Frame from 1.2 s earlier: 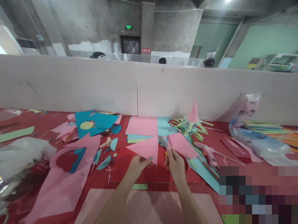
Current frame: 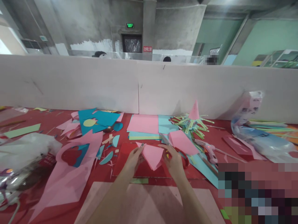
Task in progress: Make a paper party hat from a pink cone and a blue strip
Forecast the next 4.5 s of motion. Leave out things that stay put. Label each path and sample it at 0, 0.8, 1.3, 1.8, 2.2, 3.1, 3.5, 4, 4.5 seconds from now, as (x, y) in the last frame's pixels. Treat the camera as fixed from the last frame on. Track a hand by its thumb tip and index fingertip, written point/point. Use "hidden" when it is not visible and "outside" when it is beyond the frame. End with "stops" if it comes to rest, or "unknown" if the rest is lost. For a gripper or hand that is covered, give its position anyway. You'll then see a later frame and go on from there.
pink paper piece for the cone: (152, 155) (151, 152) (154, 154) (156, 152) (154, 151) (150, 152) (151, 149) stops
left hand: (144, 145)/(146, 147) (143, 144)/(143, 145) (146, 147)/(146, 147) (140, 145)/(143, 146) (145, 149)/(145, 153) (146, 151)/(144, 151) (149, 152)/(148, 149) (156, 158)/(154, 157) (157, 157)/(155, 158)
right hand: (165, 153)/(159, 146) (165, 148)/(162, 145) (157, 154)/(160, 142) (161, 150)/(165, 139) (159, 149)/(163, 140) (157, 150)/(157, 143) (160, 147)/(162, 144) (160, 149)/(162, 145) (159, 150)/(159, 147)

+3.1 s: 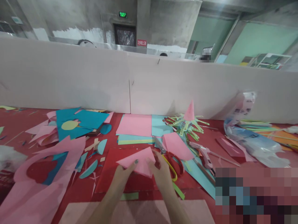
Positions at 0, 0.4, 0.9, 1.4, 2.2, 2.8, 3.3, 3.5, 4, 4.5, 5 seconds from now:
pink paper piece for the cone: (141, 161) (143, 158) (144, 158) (142, 158) (144, 159) (145, 161) (144, 163) (144, 163) (143, 163) (144, 155) (144, 151)
left hand: (136, 160)/(135, 159) (140, 163)/(139, 157) (148, 169)/(146, 166) (149, 169)/(147, 168) (147, 167)/(146, 167) (126, 156)/(131, 152) (132, 158)/(132, 156) (133, 158)/(133, 156) (136, 159)/(136, 158) (140, 151)/(140, 150) (142, 148)/(142, 148)
right hand: (149, 160)/(150, 151) (153, 157)/(155, 151) (153, 158)/(155, 152) (151, 160)/(152, 155) (153, 158)/(152, 160) (154, 157)/(153, 154) (149, 161)/(150, 157) (149, 161)/(150, 158) (150, 160)/(150, 160) (151, 151)/(151, 153) (151, 149)/(150, 151)

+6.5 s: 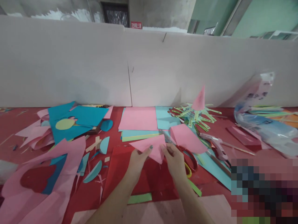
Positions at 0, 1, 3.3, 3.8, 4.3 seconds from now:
pink paper piece for the cone: (153, 147) (146, 142) (147, 124) stops
scissors with yellow and red handles: (183, 154) (174, 145) hidden hidden (166, 150)
left hand: (150, 145)/(149, 143) (144, 142)/(142, 138) (148, 120)/(144, 121) stops
right hand: (162, 146)/(159, 146) (173, 149)/(178, 149) unknown

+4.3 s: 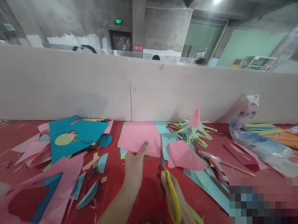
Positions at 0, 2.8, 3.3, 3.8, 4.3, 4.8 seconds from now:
right hand: (160, 171)/(159, 166) (163, 175)/(161, 174) (158, 174)/(157, 180) (160, 172)/(160, 183) (159, 171)/(163, 184) (162, 171)/(163, 181)

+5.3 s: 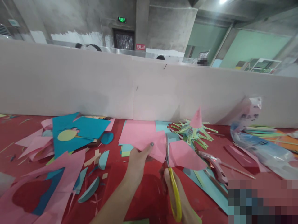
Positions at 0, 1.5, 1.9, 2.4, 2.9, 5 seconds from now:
pink paper piece for the cone: (155, 145) (155, 145) (154, 145) (155, 146) (153, 144) (151, 174)
scissors with yellow and red handles: (169, 169) (170, 169) (169, 169) (170, 168) (172, 160) (195, 197)
left hand: (154, 143)/(152, 142) (154, 143)/(151, 141) (153, 143)/(151, 142) (153, 143)/(151, 142) (151, 142)/(148, 141) (147, 169)/(145, 162)
right hand: (164, 169)/(162, 175) (164, 167)/(166, 182) (163, 167)/(168, 182) (164, 167)/(168, 182) (171, 168)/(172, 166) (164, 172)/(159, 176)

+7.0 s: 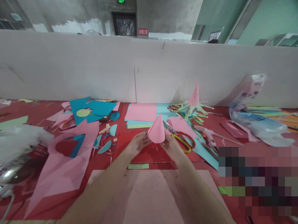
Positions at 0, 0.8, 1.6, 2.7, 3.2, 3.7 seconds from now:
pink paper piece for the cone: (157, 131) (156, 132) (157, 131) (158, 136) (158, 135) (147, 121)
left hand: (146, 132)/(149, 134) (145, 132)/(146, 132) (152, 138)/(152, 138) (152, 137)/(154, 138) (150, 133)/(148, 139) (140, 126)/(144, 132)
right hand: (164, 131)/(160, 134) (167, 129)/(164, 129) (157, 134)/(158, 128) (167, 130)/(163, 124) (167, 126)/(164, 124) (150, 105)/(148, 108)

